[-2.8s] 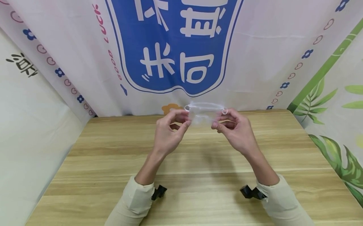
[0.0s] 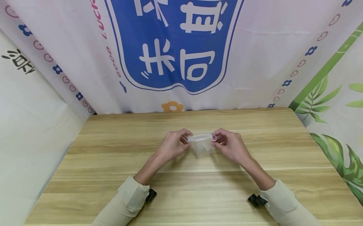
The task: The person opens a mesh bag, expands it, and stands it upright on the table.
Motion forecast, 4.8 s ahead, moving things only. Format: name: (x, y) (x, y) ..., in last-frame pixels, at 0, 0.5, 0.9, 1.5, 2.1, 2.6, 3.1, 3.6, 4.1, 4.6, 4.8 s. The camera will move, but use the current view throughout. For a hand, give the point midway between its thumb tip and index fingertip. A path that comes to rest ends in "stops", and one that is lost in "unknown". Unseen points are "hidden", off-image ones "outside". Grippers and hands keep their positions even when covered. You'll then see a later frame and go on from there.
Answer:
left hand: (187, 140) (189, 142) (189, 141) (189, 140) (192, 138) (189, 138) (189, 138) (192, 145) (191, 150) (189, 142) (189, 140)
right hand: (207, 141) (206, 142) (207, 142) (210, 142) (203, 140) (203, 140) (204, 139) (199, 141) (199, 140) (199, 148) (198, 151)

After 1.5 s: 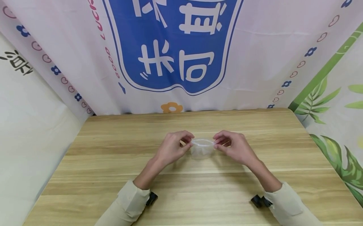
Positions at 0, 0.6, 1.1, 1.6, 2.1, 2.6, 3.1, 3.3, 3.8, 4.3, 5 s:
left hand: (189, 141) (191, 140) (189, 139) (189, 140) (191, 146) (190, 151) (189, 143) (188, 141) (189, 141) (184, 140) (186, 142)
right hand: (209, 143) (203, 142) (202, 141) (203, 140) (198, 142) (198, 141) (198, 149) (198, 152) (200, 142) stops

